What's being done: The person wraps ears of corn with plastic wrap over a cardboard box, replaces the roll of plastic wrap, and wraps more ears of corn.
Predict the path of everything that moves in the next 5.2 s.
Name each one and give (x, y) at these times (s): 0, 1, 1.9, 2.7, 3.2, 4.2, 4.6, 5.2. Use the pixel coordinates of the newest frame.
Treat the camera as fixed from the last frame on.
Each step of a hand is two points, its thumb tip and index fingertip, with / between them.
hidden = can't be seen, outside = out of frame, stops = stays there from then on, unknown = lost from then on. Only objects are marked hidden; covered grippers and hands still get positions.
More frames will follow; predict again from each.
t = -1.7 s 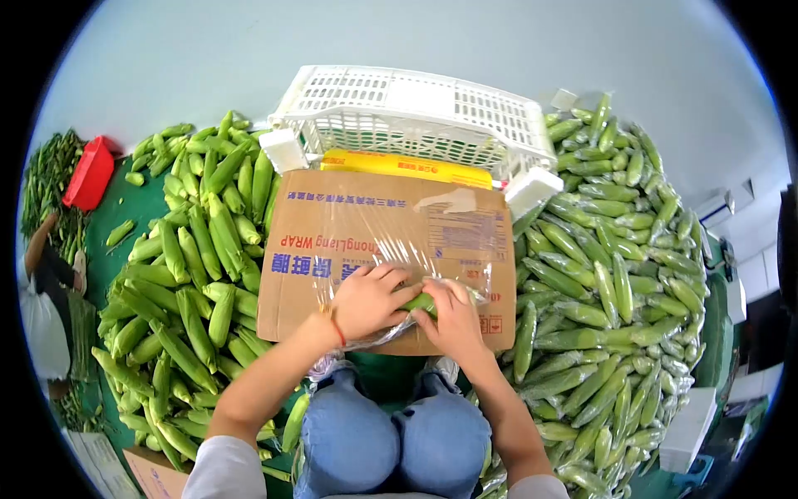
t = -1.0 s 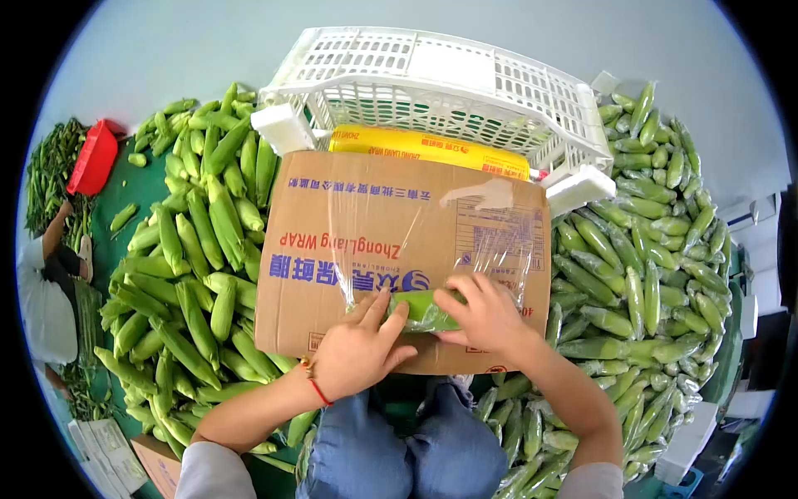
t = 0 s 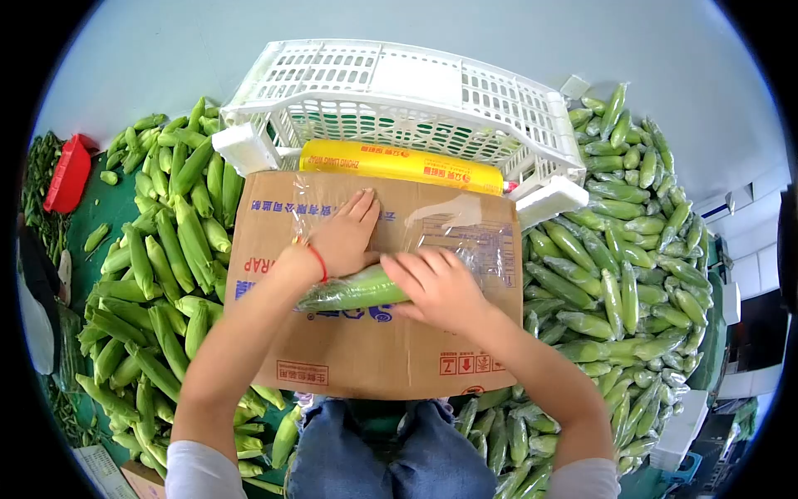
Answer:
green ear of corn: (368, 289) (390, 354) (630, 257) hidden hidden hidden hidden hidden
green ear of corn: (196, 328) (196, 328) (196, 328) (196, 328) (154, 318) (380, 349) (362, 283) (434, 377)
yellow roll of plastic wrap: (401, 166) (401, 166) (401, 166) (382, 164) stops
left hand: (374, 250)/(373, 198) (287, 276)/(308, 280) (369, 341)/(377, 297) (268, 420)/(265, 408) (181, 335)/(157, 317) (365, 333)/(359, 316) (373, 233)/(367, 180) (403, 280)/(407, 231)
right hand: (398, 312)/(396, 269) (445, 383)/(425, 346) (637, 283)/(621, 269) (472, 399)/(473, 396) (469, 403)/(471, 400) (406, 331)/(417, 329) (373, 312)/(382, 275) (437, 394)/(422, 379)

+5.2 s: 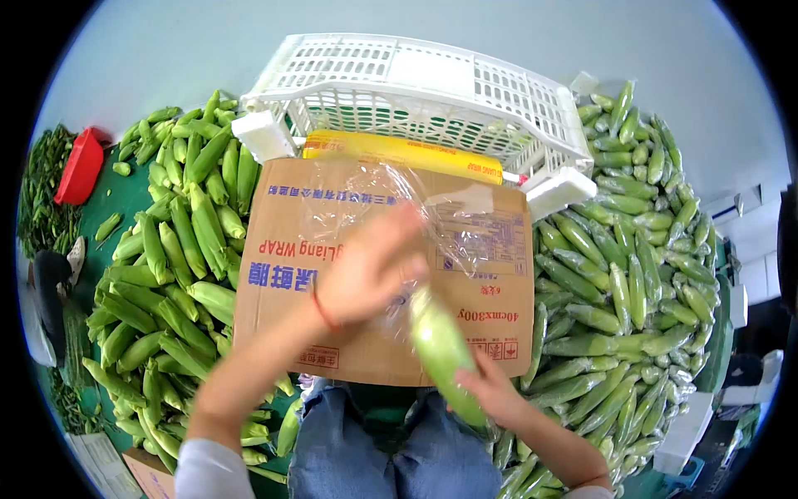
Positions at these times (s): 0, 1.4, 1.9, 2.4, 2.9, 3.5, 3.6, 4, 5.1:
green ear of corn: (445, 356) (662, 268) hidden hidden hidden hidden hidden hidden hidden
green ear of corn: (214, 302) (214, 302) (214, 302) (217, 303) (247, 288) (371, 310) (365, 315) (376, 348) (445, 369)
left hand: (417, 258)/(421, 211) (392, 351)/(407, 313) (285, 265)/(287, 259) (226, 313)/(213, 317) (248, 337)/(218, 299) (341, 370)/(333, 343) (307, 309)/(306, 304) (378, 361)/(374, 319) (421, 303)/(434, 266)
right hand: (448, 373)/(433, 360) (652, 283)/(634, 265) (509, 295)/(507, 296) (478, 392)/(478, 389) (477, 394)/(479, 391) (411, 314)/(430, 298) (409, 311)/(425, 298) (397, 323)/(420, 323) (452, 334)/(421, 355)

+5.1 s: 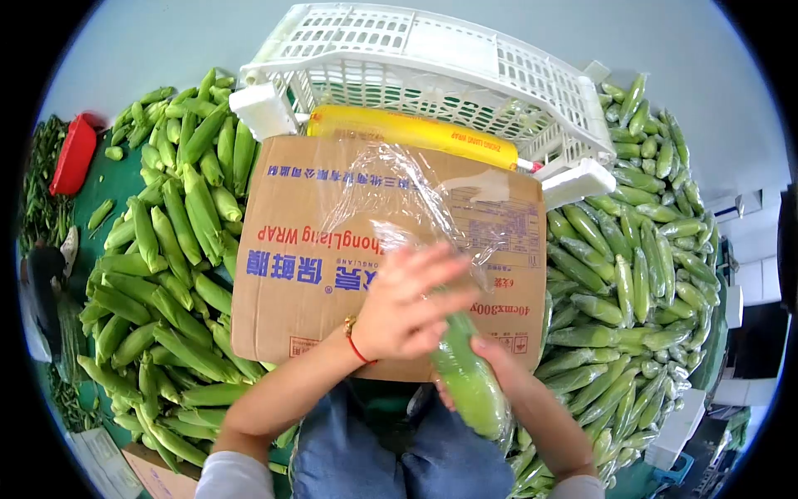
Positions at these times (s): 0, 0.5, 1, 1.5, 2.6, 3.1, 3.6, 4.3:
green ear of corn: (469, 372) (446, 328) (581, 320) hidden hidden hidden hidden hidden
green ear of corn: (238, 361) (238, 361) (238, 361) (238, 361) (238, 361) (251, 350) (316, 323) (389, 307)
left hand: (442, 299)/(460, 259) (338, 251)/(358, 261) (493, 388)/(520, 327) (343, 268)/(345, 228) (238, 314)/(238, 311) (278, 355)/(258, 357) (281, 377)/(266, 342) (309, 290)/(309, 280)
right hand: (471, 330)/(436, 351) (482, 350)/(479, 309) (575, 326)/(562, 300) (613, 288)/(622, 271) (505, 317)/(505, 318) (491, 386)/(491, 381) (491, 385)/(491, 380) (431, 308)/(449, 282)

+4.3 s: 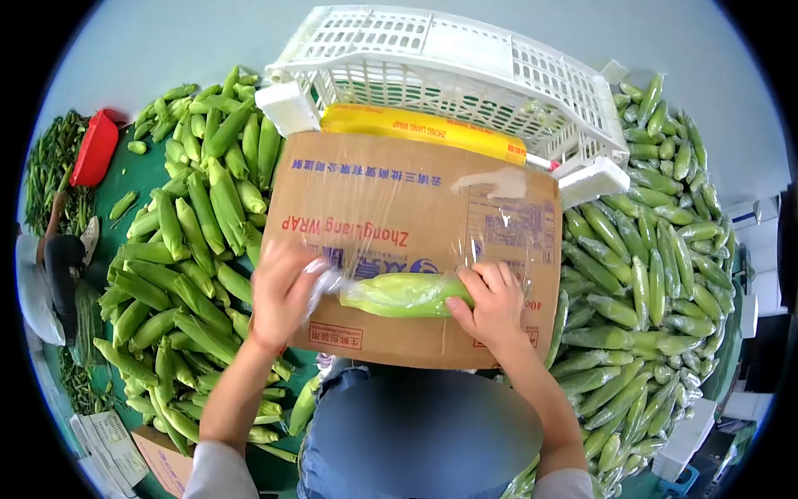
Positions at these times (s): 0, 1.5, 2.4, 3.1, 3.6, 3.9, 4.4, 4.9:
green ear of corn: (405, 294) (403, 317) (416, 306) (544, 333) (641, 343) stops
green ear of corn: hidden hidden hidden hidden hidden hidden (201, 332) (391, 332)
left hand: (329, 275)/(330, 266) (401, 238)/(408, 174) (355, 225)/(359, 217) (514, 383)/(536, 320) (364, 215)/(368, 188) (293, 263)/(298, 259) (224, 338)/(198, 347) (336, 352)/(342, 313)
right hand: (447, 297)/(464, 273) (409, 346)/(416, 305) (440, 364)/(461, 305) (549, 337)/(548, 315) (512, 276)/(518, 254) (544, 295)/(541, 299) (499, 371)/(502, 372) (498, 371)/(500, 369)

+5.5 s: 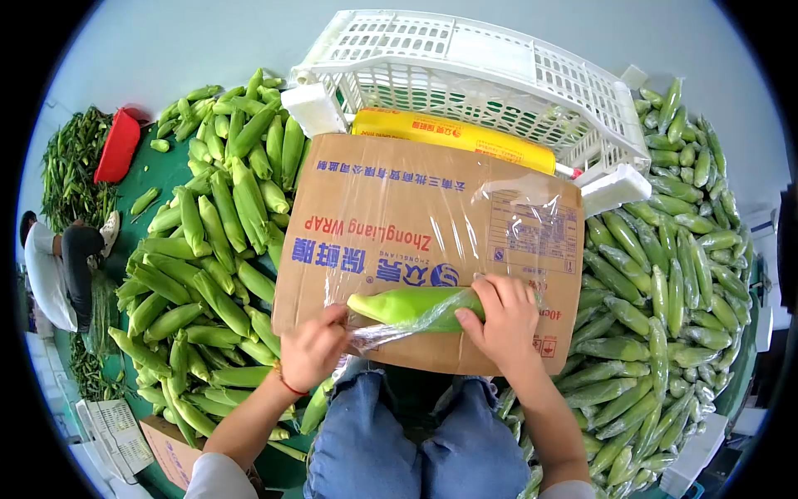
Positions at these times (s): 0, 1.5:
green ear of corn: (418, 307) (436, 386)
left hand: (344, 337)/(342, 332) (455, 210)/(455, 168)
right hand: (457, 312)/(480, 287) (470, 425)/(469, 373)

